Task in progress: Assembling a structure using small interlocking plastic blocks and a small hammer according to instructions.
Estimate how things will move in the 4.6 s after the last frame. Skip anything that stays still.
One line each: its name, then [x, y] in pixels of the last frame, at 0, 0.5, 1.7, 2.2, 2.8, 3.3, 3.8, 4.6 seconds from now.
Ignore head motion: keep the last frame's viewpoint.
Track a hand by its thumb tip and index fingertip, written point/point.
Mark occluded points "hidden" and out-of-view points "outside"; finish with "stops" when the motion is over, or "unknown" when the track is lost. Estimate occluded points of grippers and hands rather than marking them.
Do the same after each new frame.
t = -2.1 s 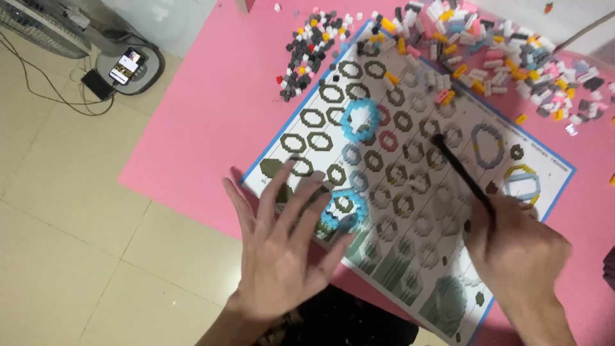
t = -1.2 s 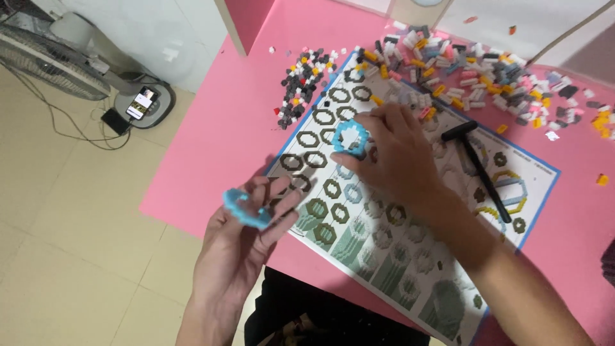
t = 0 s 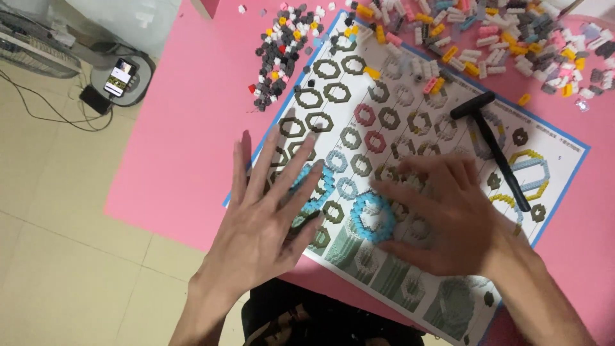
light blue block ring: [312, 187] [312, 187] [312, 187] [312, 187] [312, 187] [306, 185] [322, 142] [315, 151]
light blue block ring: [373, 216] [374, 191] [380, 174] [380, 174] [380, 174] [381, 174] [350, 214] [360, 220]
left hand: [326, 214]/[328, 162] [344, 245]/[291, 167] [291, 269]/[260, 252] [255, 226]/[261, 231] [262, 209]/[262, 202] [325, 209]/[290, 156] [345, 165]/[316, 122] [332, 167]/[305, 129]
right hand: [376, 248]/[376, 186] [382, 221]/[378, 161] [390, 223]/[384, 147] [392, 220]/[385, 148] [390, 214]/[381, 147] [380, 203]/[385, 155] [349, 244]/[361, 216] [358, 246]/[364, 210]

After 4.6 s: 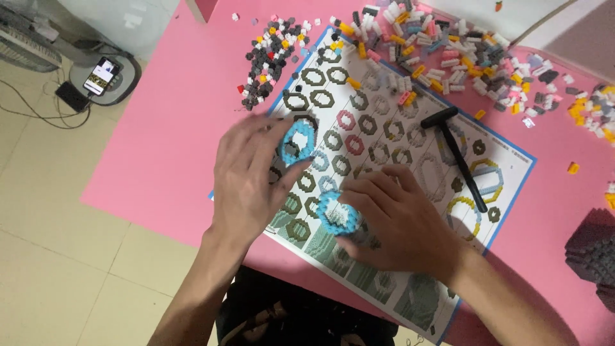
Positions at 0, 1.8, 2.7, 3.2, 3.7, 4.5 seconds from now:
light blue block ring: [298, 142] [227, 174] [254, 173] [259, 181] [258, 172] [254, 177]
light blue block ring: [337, 212] [359, 220] stops
dark gray hollow block cylinder: [592, 246] hidden hidden [438, 270] [433, 251] [312, 198]
left hand: [313, 160]/[290, 123] [204, 168]/[221, 147] [243, 172]/[245, 153] [248, 177]/[252, 162] [249, 165]/[255, 150] [242, 161]/[247, 153]
right hand: [334, 235]/[341, 201] outside unknown

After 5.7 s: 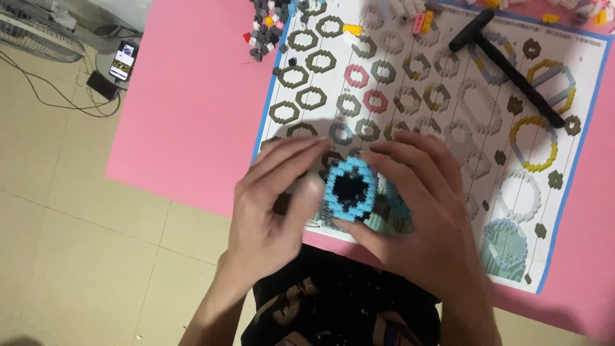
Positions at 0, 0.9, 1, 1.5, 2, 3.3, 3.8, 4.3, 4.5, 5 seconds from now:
light blue block ring: [350, 189] [351, 185] [348, 186] [348, 184] [352, 188] [399, 228] [379, 236] [347, 216] [341, 217] [323, 239]
dark gray hollow block cylinder: [346, 194] [341, 192] [340, 193] [344, 194] [349, 198] [359, 244] [355, 246] [345, 226] [338, 227] [317, 221]
left hand: [320, 185]/[332, 148] [350, 231]/[319, 132] [346, 229]/[320, 132] [351, 228]/[333, 147] [353, 226]/[350, 155] [370, 316]/[362, 185] [368, 311]/[354, 185] [345, 299]/[329, 172] [269, 255]/[318, 166] [306, 246]/[302, 184]
right hand: [333, 219]/[363, 156] [324, 215]/[355, 158] [317, 210]/[354, 161] [312, 205]/[355, 162] [313, 212]/[359, 157] [376, 271]/[415, 189] [355, 274]/[403, 195] [329, 249]/[355, 186] [323, 247]/[350, 184] [324, 285]/[366, 175]

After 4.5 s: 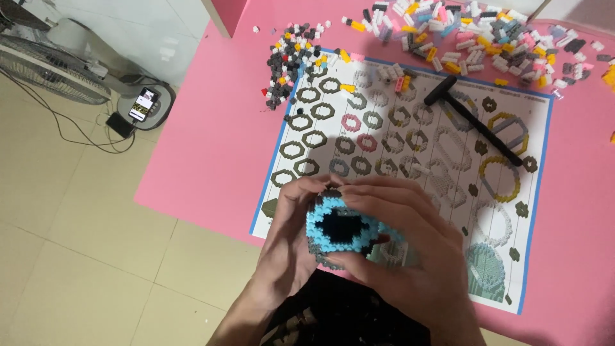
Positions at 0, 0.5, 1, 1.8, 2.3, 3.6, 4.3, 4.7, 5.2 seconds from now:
light blue block ring: [341, 226] [328, 240] [326, 262] [337, 258] [351, 276] [350, 280] [334, 281] [331, 276] [327, 250]
dark gray hollow block cylinder: [339, 233] [323, 226] [319, 242] [331, 241] [339, 249] [346, 249] [331, 251] [330, 246] [328, 226]
left hand: [288, 247]/[323, 188] [315, 244]/[311, 199] [309, 276]/[317, 215] [320, 275]/[332, 221] [334, 298]/[344, 240] [338, 298]/[329, 203] [318, 288]/[317, 213] [315, 279]/[321, 212] [314, 249]/[322, 197]
right hand: [327, 251]/[348, 200] [327, 281]/[360, 193] [329, 294]/[354, 227] [344, 281]/[368, 216] [359, 291]/[361, 195] [354, 297]/[362, 218] [340, 286]/[360, 217] [358, 299]/[364, 212] [348, 255]/[363, 210]

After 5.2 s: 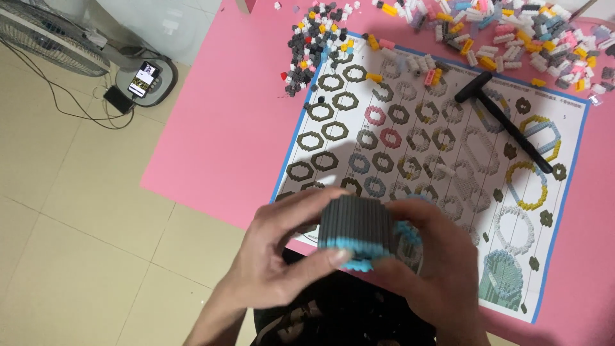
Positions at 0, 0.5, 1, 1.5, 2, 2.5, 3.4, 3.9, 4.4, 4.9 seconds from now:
small black hammer: [509, 127] [509, 127] [509, 127] [509, 127] [498, 127] [512, 134] [420, 217] [414, 212] [398, 200] [410, 213]
light blue block ring: [354, 254] [343, 215] [346, 204] [345, 202] [350, 206] stops
dark gray hollow block cylinder: [356, 229] [331, 220] [335, 212] [337, 210] [338, 210] [340, 210] [342, 208] [339, 211] stops
left hand: [347, 256]/[356, 199] [351, 201]/[348, 195] [357, 195]/[351, 192] [373, 241]/[340, 168] [368, 240]/[352, 176] [373, 231]/[352, 177] [374, 230]/[350, 177] [372, 233]/[349, 177] [370, 239]/[310, 145] [368, 240]/[312, 147]
right hand: [373, 258]/[388, 212] [360, 228]/[365, 210] [348, 235]/[356, 185] [505, 177]/[534, 155] [529, 164]/[536, 158] [533, 165]/[554, 183] [465, 258]/[468, 259] [454, 253]/[465, 256] [439, 243]/[455, 253] [442, 254]/[453, 259]

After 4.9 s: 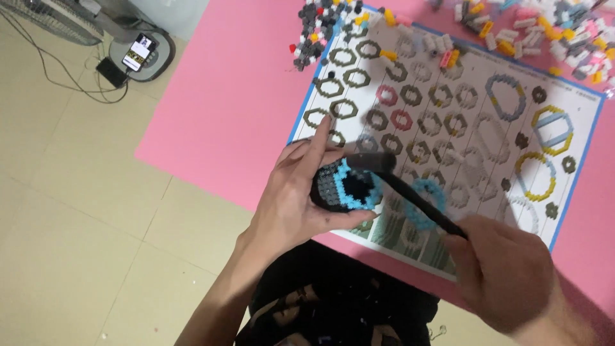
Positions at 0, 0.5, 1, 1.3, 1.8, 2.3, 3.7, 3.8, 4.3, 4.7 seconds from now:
small black hammer: [415, 197] [397, 208] [406, 215] [405, 226] [408, 233] [427, 248] [441, 239] [427, 238] [429, 233] [448, 231]
left hand: [373, 221]/[322, 119] [373, 221]/[323, 121] [371, 222]/[323, 122] [371, 221]/[325, 122] [370, 225]/[325, 125] [368, 225]/[328, 127] [370, 222]/[335, 125] [371, 221]/[337, 125] [369, 219]/[354, 152] [372, 217]/[355, 152]
right hand: [444, 240]/[454, 245] [434, 245]/[452, 253] [447, 258]/[454, 256] [449, 263]/[457, 262] [457, 275]/[466, 279] [456, 283]/[473, 294] [462, 280]/[466, 286] [467, 282]/[471, 289] [460, 283]/[470, 292] [474, 284]/[469, 284]

